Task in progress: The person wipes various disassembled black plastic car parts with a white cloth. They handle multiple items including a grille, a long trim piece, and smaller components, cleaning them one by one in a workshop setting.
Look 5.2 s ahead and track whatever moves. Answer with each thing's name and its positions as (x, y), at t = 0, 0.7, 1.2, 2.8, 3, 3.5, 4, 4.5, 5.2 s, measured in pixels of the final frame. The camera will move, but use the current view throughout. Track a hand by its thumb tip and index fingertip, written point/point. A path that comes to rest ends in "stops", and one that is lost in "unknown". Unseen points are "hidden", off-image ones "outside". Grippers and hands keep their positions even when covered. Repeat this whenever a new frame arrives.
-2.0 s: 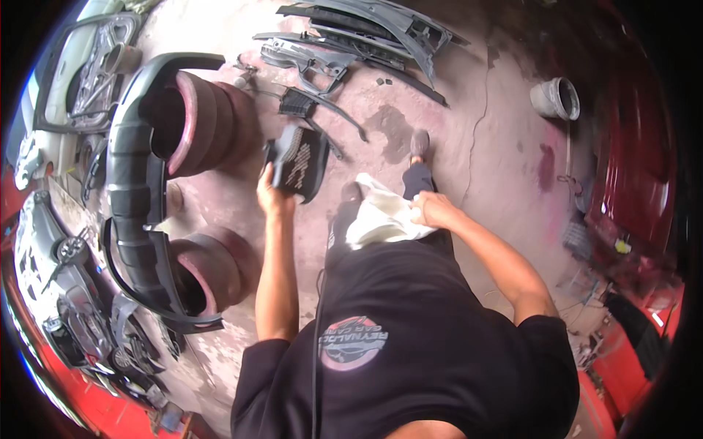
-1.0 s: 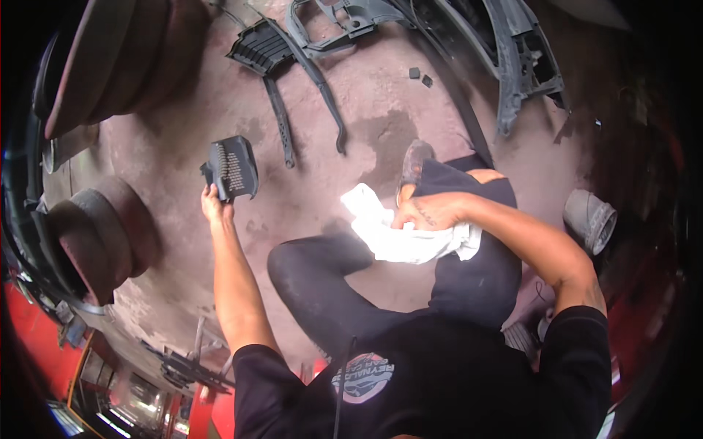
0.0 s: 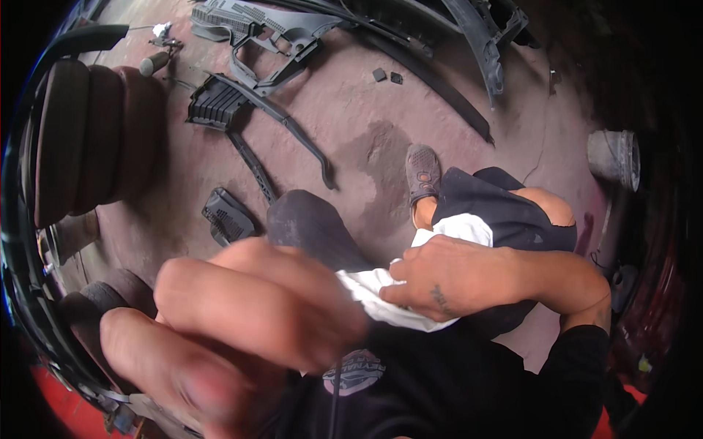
white cloth: (406, 280) (431, 260) (436, 264) hidden (262, 90) (275, 157) (289, 149) (218, 312) (211, 341)
black cowl grille panel with cutouts: (267, 31) (267, 31) (267, 31) (86, 209) (169, 403) (233, 392) (240, 369) (205, 419) outside
left hand: outside/(216, 410) (565, 402)/(569, 414) (396, 180)/(414, 154) (119, 250)/(84, 221) (170, 339)/(141, 307) (215, 378)/(199, 354) (224, 386)/(202, 360) (240, 355)/(227, 333) (200, 384)/(230, 350)
right hand: (416, 299)/(408, 294) (423, 320)/(412, 309) (439, 307)/(428, 299) unknown

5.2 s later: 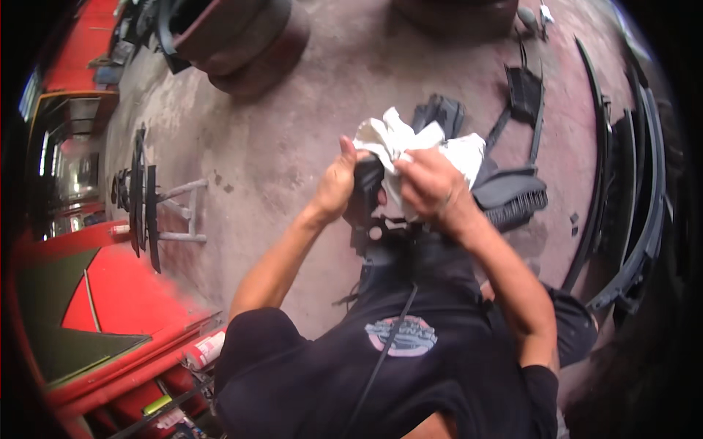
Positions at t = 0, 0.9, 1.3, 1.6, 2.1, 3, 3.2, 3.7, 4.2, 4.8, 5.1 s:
white cloth: (412, 145) (484, 134) (416, 184) (455, 165) (454, 174) (493, 163) (480, 165) (516, 167) (532, 185) (526, 167) (498, 188)
black cowl grille panel with cutouts: (445, 209) (457, 178) (461, 169) (441, 147) (447, 152) (411, 185) (405, 182) (402, 181) (397, 182) (390, 189) (402, 192)
left hand: (341, 133)/(389, 164) (373, 92)/(383, 122) (388, 95)/(394, 119) (380, 82)/(390, 101) (381, 99)/(388, 110) (349, 118)/(352, 130) (339, 128)/(343, 139) (331, 124)/(333, 134) (324, 130)/(325, 141) (321, 136)/(323, 145) (324, 127)/(325, 139)
right hand: (414, 176)/(408, 158) (476, 179)/(474, 164) (399, 221)/(392, 205) (455, 203)/(453, 184) (453, 204)/(450, 187) (463, 210)/(460, 200) (484, 188)/(485, 176) (514, 176)/(513, 169) (514, 182)/(520, 177) (511, 176)/(515, 170) (453, 203)/(448, 191)

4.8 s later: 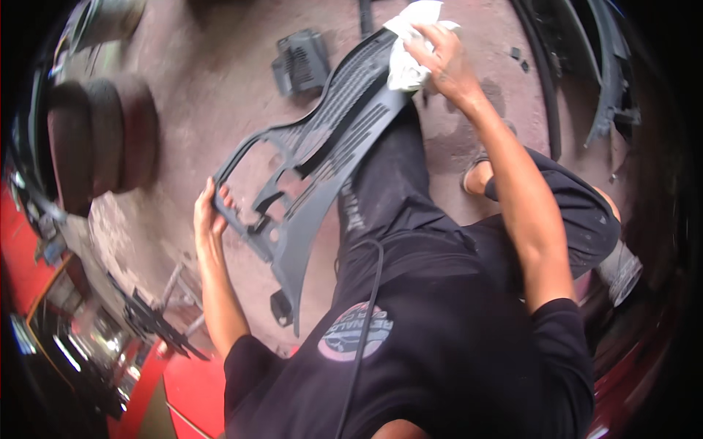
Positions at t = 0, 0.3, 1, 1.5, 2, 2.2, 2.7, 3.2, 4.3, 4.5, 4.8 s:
white cloth: (413, 42) (394, 93) (400, 63) (442, 76) (448, 126) (395, 139) (121, 107) (310, 94) (414, 150) (505, 117) (605, 87)
black cowl grille panel with cutouts: (305, 165) (308, 169) (281, 174) (299, 166) (253, 151) (180, 135) (131, 210) (141, 153) (225, 140) (234, 141) (223, 148)
left hand: (208, 180)/(217, 185) (196, 181)/(207, 187) (172, 169)/(206, 160) (164, 200)/(191, 186) (121, 221)/(147, 189) (91, 207)/(116, 179) (75, 218)/(94, 175) (72, 231)/(85, 212) (211, 205)/(220, 192) (220, 203)/(228, 201) (213, 180)/(200, 183)
right hand: (402, 65)/(404, 54) (357, 148)/(341, 141) (408, 60)/(373, 43) (428, 65)/(430, 58) (451, 102)/(434, 82) (405, 156)/(394, 127) (196, 125)/(157, 98) (362, 139)/(342, 132) (434, 151)/(420, 125) (529, 113)/(525, 77) (600, 95)/(611, 85)

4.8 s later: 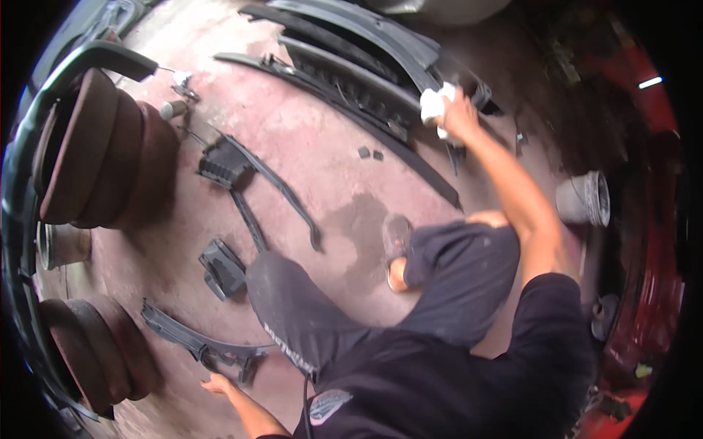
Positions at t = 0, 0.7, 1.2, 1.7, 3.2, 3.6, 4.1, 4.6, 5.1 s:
white cloth: (437, 108) (476, 102) (524, 220) (405, 133) (394, 129) (586, 145) (492, 250) (496, 236) (504, 231)
long curved black cowl trim panel: (390, 38) (414, 27) (423, 73) (379, 107) (286, 123) (320, 146) (319, 182) (329, 189) (328, 184)
left hand: (208, 373)/(199, 379) (306, 147)/(292, 126) (377, 54)/(416, 67) (302, 98)/(349, 79) (178, 204)/(197, 153) (170, 214)/(190, 172) (192, 234)/(215, 201) (185, 270)/(211, 223) (184, 256)/(209, 215)
right hand: (438, 119)/(441, 99) (499, 117)/(487, 99) (541, 242)/(538, 216) (411, 161)/(403, 139) (440, 150)/(421, 122) (590, 175)/(593, 138) (490, 264)/(493, 243) (510, 257)/(511, 242) (501, 269)/(506, 247)

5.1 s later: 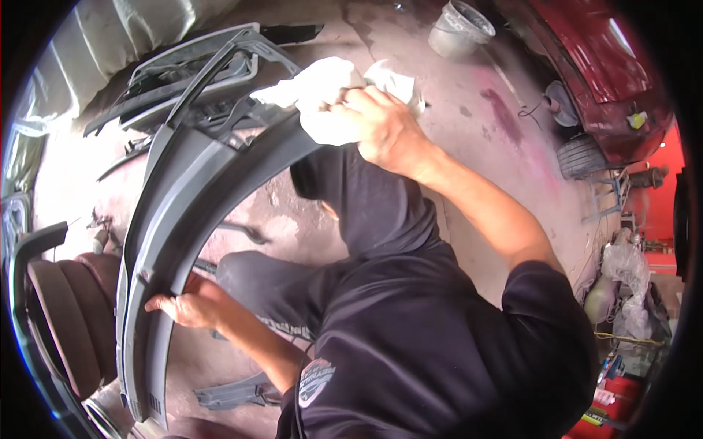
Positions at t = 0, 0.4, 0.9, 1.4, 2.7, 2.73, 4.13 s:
white cloth: (335, 97) (489, 90) (248, 46) (199, 112) (194, 196) (192, 191) (145, 285)
long curved black cowl trim panel: (198, 187) (199, 186) (203, 214) (218, 213) (179, 255) (174, 257) (192, 215)
left hand: (142, 307)/(142, 270) (147, 302)/(144, 266) (176, 313)/(159, 277) (184, 313)/(170, 277) (207, 229)/(203, 212) (208, 223)/(202, 206) (273, 191)/(266, 173)
right hand: (367, 126)/(349, 106) (489, 85)/(487, 63) (277, 35)/(253, 34) (237, 95)/(218, 96) (216, 205)/(193, 207) (226, 190)/(194, 196) (201, 265)/(177, 293)

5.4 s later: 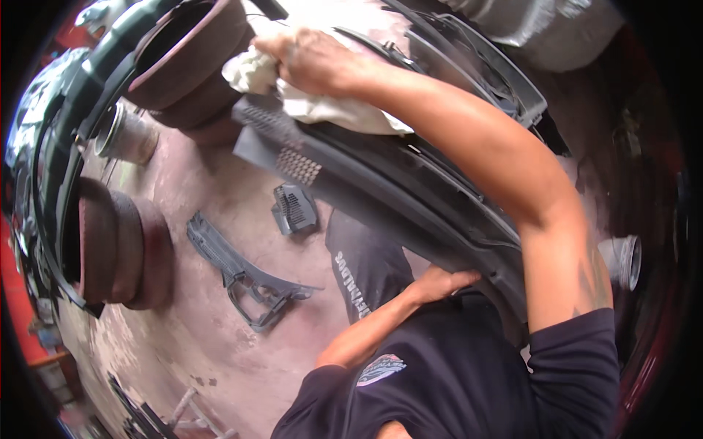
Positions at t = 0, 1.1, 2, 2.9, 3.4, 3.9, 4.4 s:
white cloth: (308, 97) (421, 180) (554, 242) (422, 207) (376, 184) (305, 108) (509, 265)
long curved black cowl trim panel: (423, 203) (417, 224) (425, 232) (393, 213) (410, 231) (416, 212) (427, 239)
left hand: (479, 276)/(482, 268) (459, 296)/(468, 285) (450, 289)/(456, 273) (449, 291)/(455, 265) (459, 291)/(465, 273) (465, 304)/(468, 298) (441, 294)/(443, 282)
right hand: (284, 66)/(265, 56) (453, 192)/(448, 189) (559, 232)/(548, 218) (419, 223)/(416, 205) (369, 176)/(364, 163) (299, 88)/(291, 73) (510, 248)/(500, 242)

